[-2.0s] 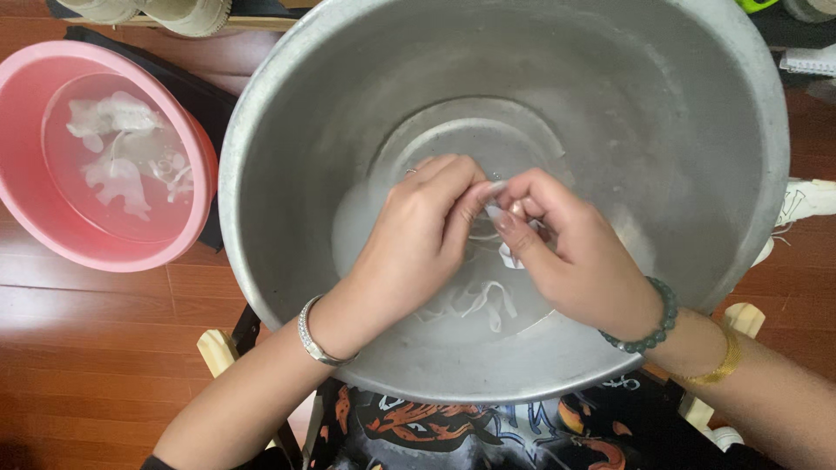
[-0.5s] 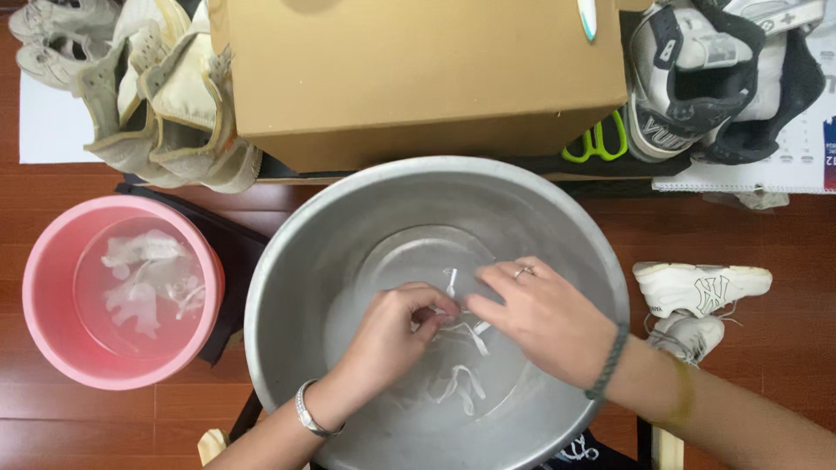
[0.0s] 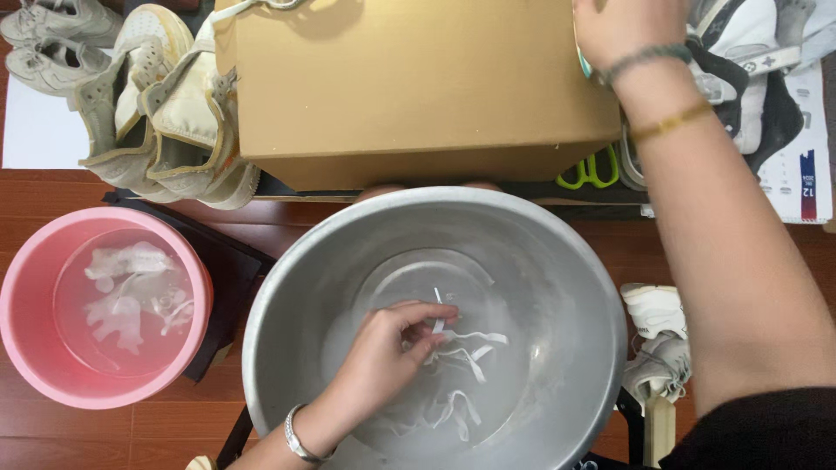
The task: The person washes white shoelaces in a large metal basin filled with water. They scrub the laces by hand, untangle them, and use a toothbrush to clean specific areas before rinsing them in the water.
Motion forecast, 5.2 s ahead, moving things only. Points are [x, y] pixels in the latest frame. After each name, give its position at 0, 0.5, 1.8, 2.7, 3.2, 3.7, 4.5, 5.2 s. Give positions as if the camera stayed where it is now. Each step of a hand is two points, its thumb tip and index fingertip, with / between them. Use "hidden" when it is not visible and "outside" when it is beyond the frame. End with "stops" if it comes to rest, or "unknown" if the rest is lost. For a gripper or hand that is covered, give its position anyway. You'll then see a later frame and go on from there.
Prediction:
white shoelace: [455, 359] [443, 359] [427, 370] [426, 368] [427, 362] stops
white and teal toothbrush: hidden hidden [493, 347] [462, 322] [458, 301] [467, 295] [472, 296] [471, 303]
left hand: [441, 340]/[455, 311] [426, 339]/[448, 308] [401, 347]/[413, 321] [390, 304]/[397, 290] [386, 359]/[386, 322] [399, 363]/[401, 302] [393, 364]/[404, 296] [391, 361]/[404, 296]

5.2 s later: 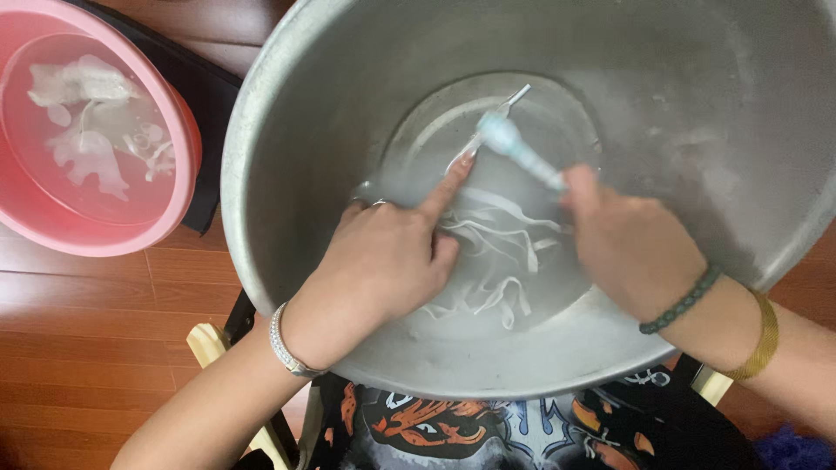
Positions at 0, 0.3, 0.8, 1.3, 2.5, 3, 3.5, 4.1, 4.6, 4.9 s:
white and teal toothbrush: [545, 171] [535, 188] [540, 182] [534, 176] [542, 151] [553, 147] [546, 148] [550, 151] [546, 149] [545, 158]
left hand: [443, 240]/[460, 156] [441, 242]/[460, 155] [451, 248]/[459, 155] [456, 251]/[459, 149] [453, 245]/[455, 150] [457, 242]/[459, 149] [456, 237]/[460, 151] [451, 231]/[461, 150] stops
right hand: [565, 196]/[583, 199] [570, 205]/[582, 210] [573, 213]/[577, 202] [570, 189]/[580, 193] [575, 183]/[579, 181] [588, 186]/[578, 167] [580, 186]/[571, 170] [589, 185]/[575, 168] [593, 177]/[582, 162] [589, 182]/[580, 167]

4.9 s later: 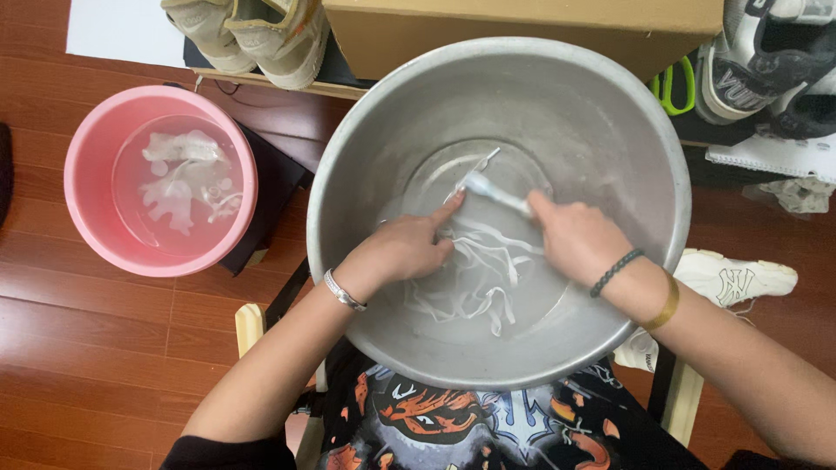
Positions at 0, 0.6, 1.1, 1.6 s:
white and teal toothbrush: [516, 204] [516, 195] [533, 173] [506, 205]
left hand: [447, 244]/[459, 191] [448, 242]/[455, 189] [451, 196]/[490, 158] [455, 207]/[497, 140]
right hand: [546, 221]/[540, 211] [540, 209]/[538, 204] [550, 202]/[551, 194] [530, 211]/[534, 206]

